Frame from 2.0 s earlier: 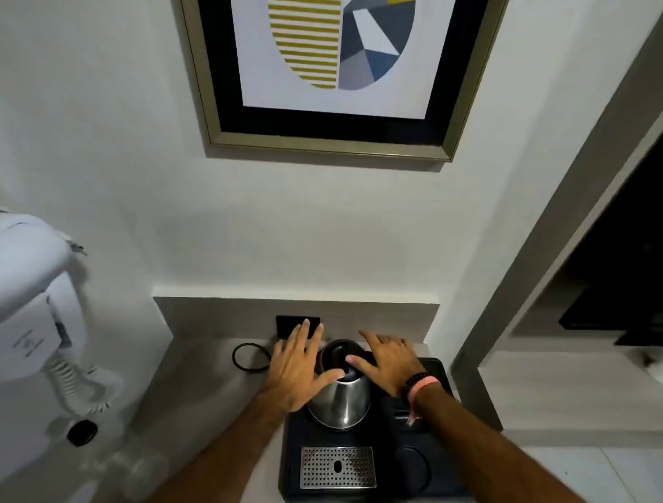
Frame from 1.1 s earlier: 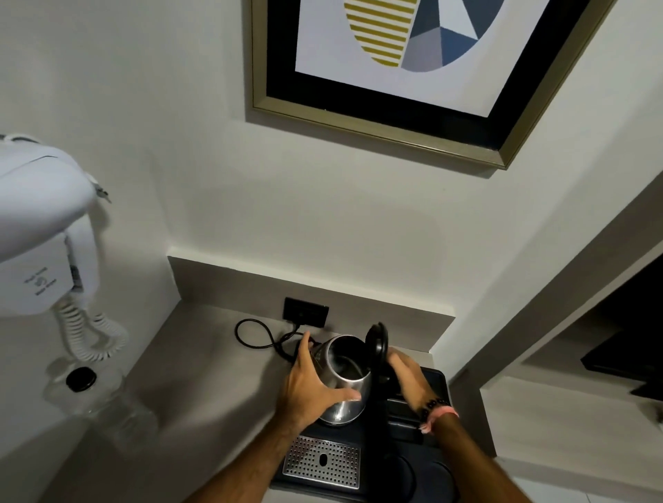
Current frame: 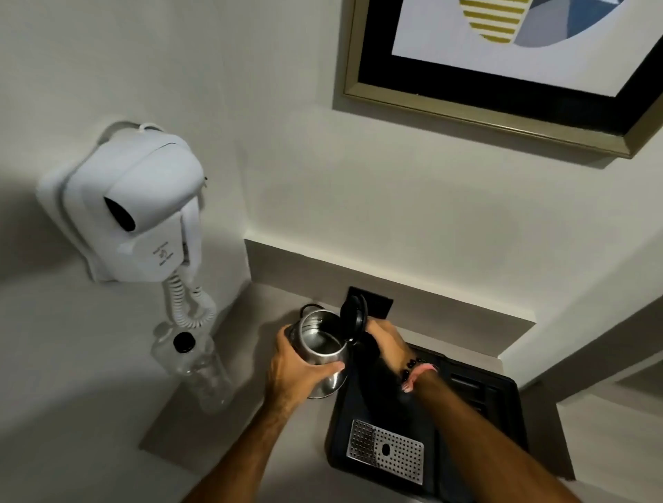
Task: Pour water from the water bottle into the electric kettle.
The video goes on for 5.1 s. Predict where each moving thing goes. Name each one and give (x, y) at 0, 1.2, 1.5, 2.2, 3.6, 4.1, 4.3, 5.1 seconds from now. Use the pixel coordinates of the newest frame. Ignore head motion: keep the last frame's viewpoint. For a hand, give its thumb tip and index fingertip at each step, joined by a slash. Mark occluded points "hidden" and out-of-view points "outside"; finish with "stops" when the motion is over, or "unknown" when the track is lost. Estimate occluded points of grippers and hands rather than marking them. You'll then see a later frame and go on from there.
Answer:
stainless steel electric kettle: (322, 353) (299, 366) stops
clear plastic water bottle: (200, 371) (200, 371) (200, 371) (200, 371) (214, 373) (199, 367) (203, 357) (206, 335)
black bottle cap: (183, 342) (182, 339) (181, 339) (252, 419) stops
left hand: (345, 368)/(295, 328) (199, 339)/(184, 322) (191, 340)/(184, 344) (260, 421)/(253, 403) (249, 392)/(253, 328) (238, 385)/(252, 332) (247, 362)/(265, 318) (260, 353)/(270, 317)
right hand: (360, 319)/(351, 338) (327, 334)/(333, 316) (326, 332)/(332, 317) (326, 334)/(336, 309) stops

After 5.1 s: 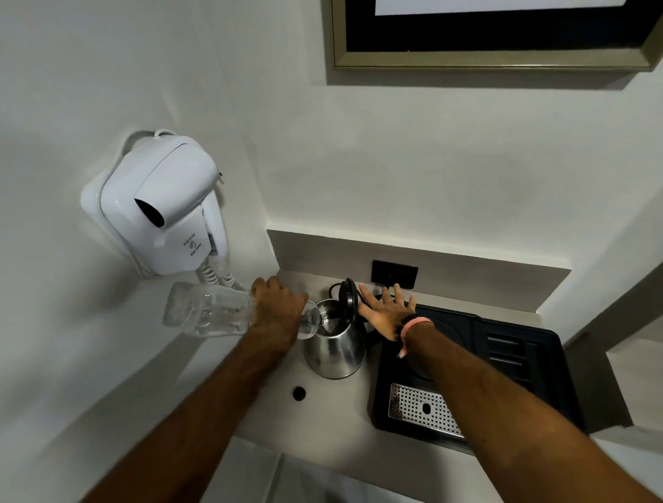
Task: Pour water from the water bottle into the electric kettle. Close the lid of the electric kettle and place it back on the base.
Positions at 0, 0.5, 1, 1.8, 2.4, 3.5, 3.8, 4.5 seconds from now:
clear plastic water bottle: (241, 313) (238, 321) (257, 342) (254, 350) stops
black bottle cap: (298, 394) (298, 394) (298, 394) (298, 394) hidden (236, 320) stops
left hand: (294, 327)/(298, 294) (287, 328)/(294, 292) (283, 351)/(238, 327) (293, 406)/(280, 401) (306, 375)/(305, 365) (245, 325)/(235, 322) (242, 325)/(235, 324) (323, 328)/(295, 297)
right hand: (355, 305)/(363, 285) (355, 306)/(362, 285) (354, 306)/(361, 287) (353, 307)/(364, 288) (353, 306)/(364, 287) (352, 307)/(364, 289) (353, 306)/(365, 289) (333, 306)/(348, 287)

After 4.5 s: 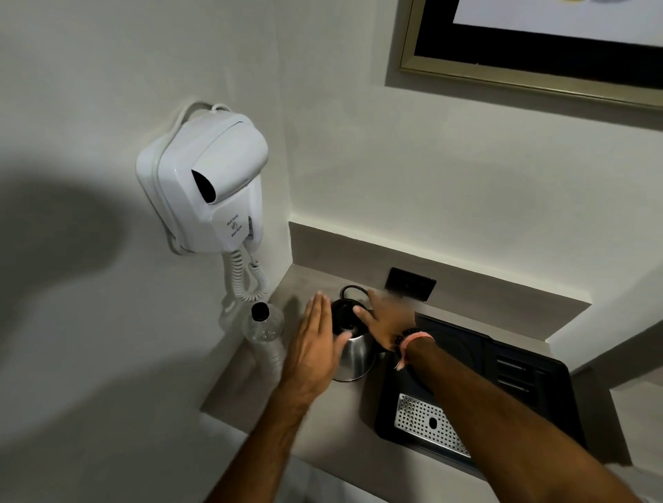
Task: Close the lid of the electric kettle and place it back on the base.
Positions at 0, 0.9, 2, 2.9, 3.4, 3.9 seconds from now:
stainless steel electric kettle: (351, 341) (349, 341) (460, 345) (466, 353) stops
left hand: (348, 328)/(322, 294) (368, 359)/(320, 299) (488, 366)/(450, 298) (490, 377)/(459, 311) (486, 351)/(434, 289) (474, 358)/(433, 302)
right hand: (355, 308)/(369, 290) (377, 333)/(373, 307) (502, 345)/(497, 325) (504, 356)/(502, 336) (513, 377)/(535, 347) (509, 376)/(532, 345)

